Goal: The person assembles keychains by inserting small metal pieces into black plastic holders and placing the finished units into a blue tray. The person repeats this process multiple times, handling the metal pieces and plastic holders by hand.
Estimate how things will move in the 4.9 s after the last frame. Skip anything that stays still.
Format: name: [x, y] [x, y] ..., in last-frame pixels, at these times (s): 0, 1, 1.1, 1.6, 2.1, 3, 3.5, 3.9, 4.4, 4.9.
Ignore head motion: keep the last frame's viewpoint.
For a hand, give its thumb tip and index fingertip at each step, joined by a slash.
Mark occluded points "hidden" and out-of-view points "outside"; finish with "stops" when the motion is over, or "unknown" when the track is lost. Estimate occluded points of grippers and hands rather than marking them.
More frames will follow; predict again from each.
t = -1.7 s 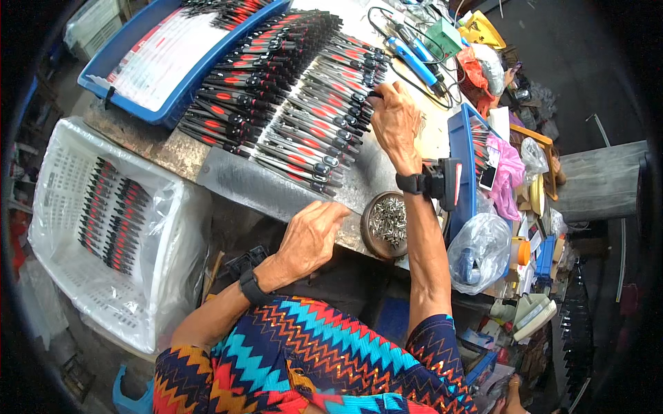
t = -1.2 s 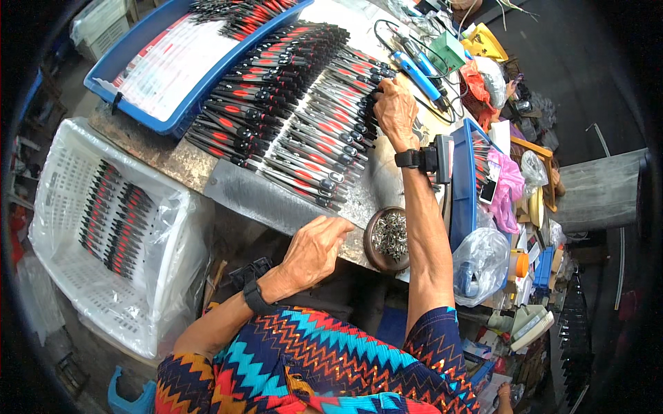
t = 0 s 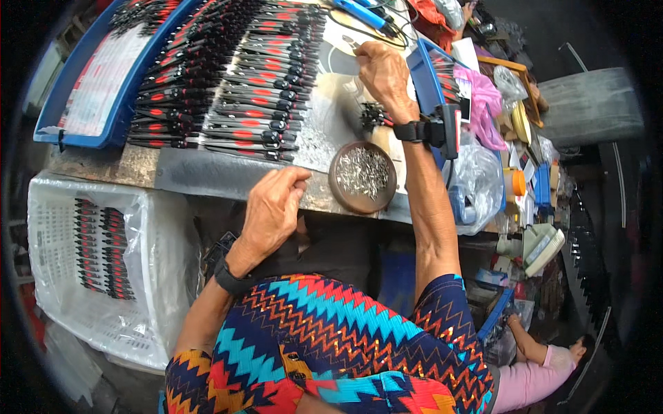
grey and red compass leg: hidden [384, 112] [383, 112] [300, 194] [330, 189] [321, 198] [318, 197] [312, 201] [309, 197] [311, 205]
grey and red compass leg: hidden hidden hidden hidden hidden hidden [464, 89] [389, 168] [349, 238] [344, 235]
left hand: [295, 188]/[303, 175] [293, 187]/[301, 172] [294, 186]/[301, 174] [304, 168]/[319, 177] [328, 200]/[333, 192] [317, 210]/[322, 205] [316, 204]/[322, 200] [313, 205]/[318, 197] [310, 201]/[316, 197] [313, 210]/[313, 203]
right hand: [362, 58]/[358, 56] [391, 125]/[391, 119] [390, 126]/[391, 121] [331, 187]/[329, 171] [419, 118]/[416, 110] [440, 110]/[438, 105] [460, 95]/[460, 96] [392, 158]/[389, 138] [355, 228]/[339, 212] [333, 244]/[329, 241]

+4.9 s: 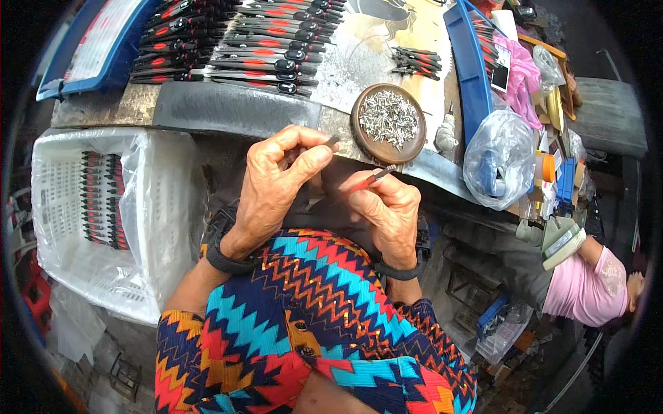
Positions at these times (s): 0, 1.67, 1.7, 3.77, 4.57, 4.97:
grey and red compass leg: [327, 146] [331, 190] [331, 190] [350, 183] [344, 189] [345, 188]
grey and red compass leg: [363, 185] [336, 194] [336, 194] [353, 187] [347, 193] [347, 193]
left hand: [329, 150]/[330, 144] [336, 164]/[333, 170] [336, 164]/[333, 170] [347, 186]/[345, 184] [342, 190]/[343, 183] [342, 190]/[343, 184]
right hand: [349, 194]/[344, 191] [329, 191]/[341, 151] [328, 191]/[341, 151] [380, 175]/[376, 168] [494, 157]/[494, 159] [491, 154]/[490, 154]

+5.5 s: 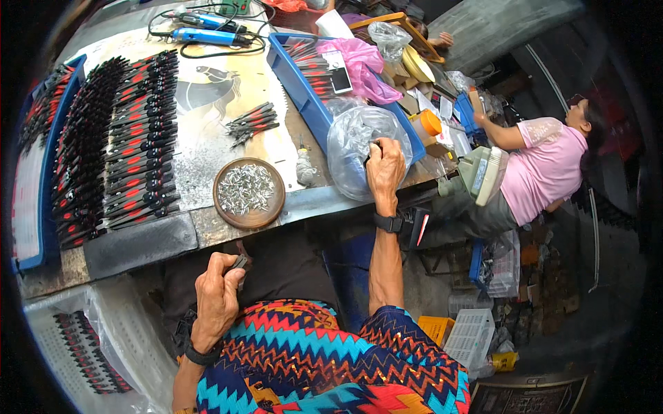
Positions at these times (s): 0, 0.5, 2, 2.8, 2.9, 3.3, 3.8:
grey and red compass leg: [238, 265] [233, 263] [240, 260] [231, 280] [232, 286] hidden hidden
grey and red compass leg: [242, 267] [238, 265] [242, 261] [233, 281] [233, 287] hidden hidden
black plastic compass head: [370, 153] [315, 167] [249, 249] [242, 274] [243, 280] [247, 292] [249, 295]
left hand: [237, 267]/[234, 262] [232, 267]/[231, 260] [243, 264]/[243, 267] [235, 287]/[229, 276] [238, 292]/[229, 282] [243, 302]/[231, 298] [247, 306]/[234, 302]
right hand: [374, 146]/[377, 142] [326, 163]/[327, 152] [260, 234]/[253, 229] [250, 271]/[244, 265] [251, 279]/[245, 271] [253, 296]/[253, 287] [255, 300]/[255, 293]

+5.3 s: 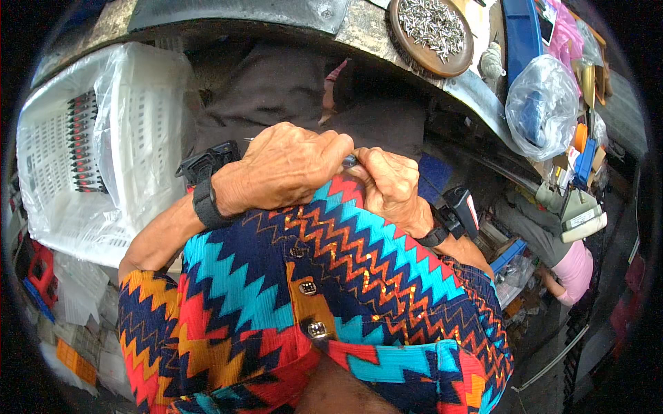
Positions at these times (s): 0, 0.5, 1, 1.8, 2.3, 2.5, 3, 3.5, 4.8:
black plastic compass head: [350, 160] [348, 160] [350, 152] [345, 155] [366, 108] [369, 96] [366, 91] [380, 77] [381, 71]
small metal screw: hidden hidden hidden hidden hidden hidden [436, 53] [448, 53] [390, 71]
left hand: [327, 166]/[328, 151] [328, 166]/[329, 151] [329, 161]/[332, 144] [321, 162]/[334, 144] [352, 120]/[356, 102] [353, 108]/[357, 91] [356, 102]/[357, 85] [366, 92]/[363, 72] [369, 82]/[367, 71]
right hand: [353, 167]/[357, 159] [350, 166]/[353, 156] [351, 160]/[355, 150] [346, 162]/[350, 154] [421, 102]/[426, 93] [452, 71]/[454, 68] [443, 64]/[447, 67] [449, 56]/[455, 56] [391, 79]/[398, 77]

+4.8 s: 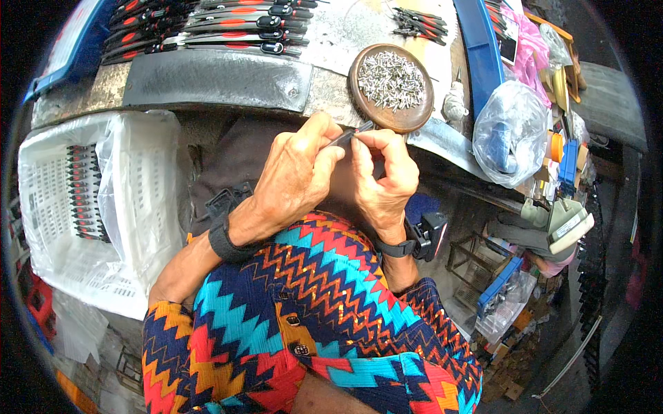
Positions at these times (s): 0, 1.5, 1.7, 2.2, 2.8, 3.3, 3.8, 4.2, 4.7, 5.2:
grey and red compass leg: [330, 146] [311, 173] [312, 174] [315, 176] [318, 179] hidden hidden hidden hidden hidden
grey and red compass leg: [333, 148] [313, 175] [314, 176] [316, 179] [319, 182] hidden hidden hidden hidden hidden
black plastic compass head: [347, 137] [333, 164] [338, 163] [335, 164] [337, 165] [339, 158] [339, 156] [339, 158] [338, 155] [335, 153]
small metal nut: hidden hidden hidden hidden hidden hidden [390, 114] [386, 128] [359, 150] [343, 154]
left hand: [336, 149]/[334, 138] [325, 174]/[326, 172] [332, 167]/[323, 173] [330, 162]/[320, 172] [334, 161]/[326, 170] [337, 157]/[327, 168] [336, 155]/[329, 163] [335, 161]/[332, 163] [334, 159]/[332, 159] [331, 159]/[330, 157]
right hand: [356, 143]/[362, 141] [347, 153]/[340, 152] [346, 153]/[337, 153] [340, 156]/[333, 157] [343, 155]/[337, 156] [403, 126]/[413, 116] [388, 126]/[397, 113] [392, 131]/[395, 121] [365, 151]/[368, 148] [347, 155]/[350, 154]

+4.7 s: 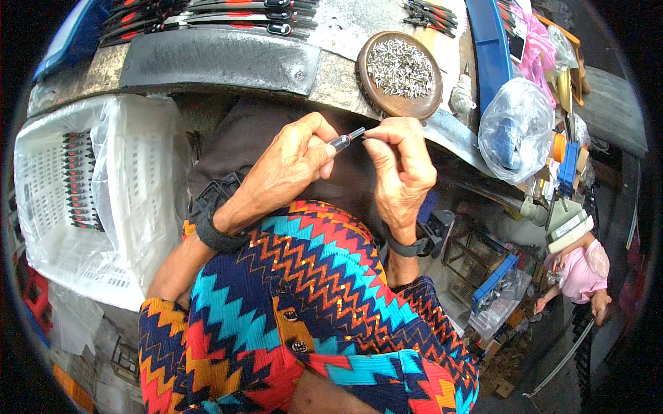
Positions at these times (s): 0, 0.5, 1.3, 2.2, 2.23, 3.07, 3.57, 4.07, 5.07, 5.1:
black plastic compass head: [342, 142] [339, 141] [340, 142] [342, 146] [342, 146] [342, 156] [344, 158] [341, 154] [331, 141] [330, 138]
small metal nut: [365, 138] [347, 141] hidden hidden hidden hidden hidden hidden hidden hidden
left hand: [337, 146]/[335, 146] [335, 146]/[333, 144] [329, 149]/[328, 148] [343, 150]/[328, 159] [343, 150]/[328, 159] [339, 153]/[333, 163] [338, 156]/[332, 164] [339, 154]/[330, 164] [325, 147]/[336, 129] [323, 148]/[335, 128]
right hand: [370, 139]/[374, 136] [351, 142]/[355, 142] [343, 147]/[359, 138] [351, 139]/[342, 139] [350, 139]/[341, 139] [351, 143]/[345, 150] [352, 145]/[347, 153] [351, 144]/[342, 149] [350, 151]/[346, 135] [351, 151]/[346, 136]

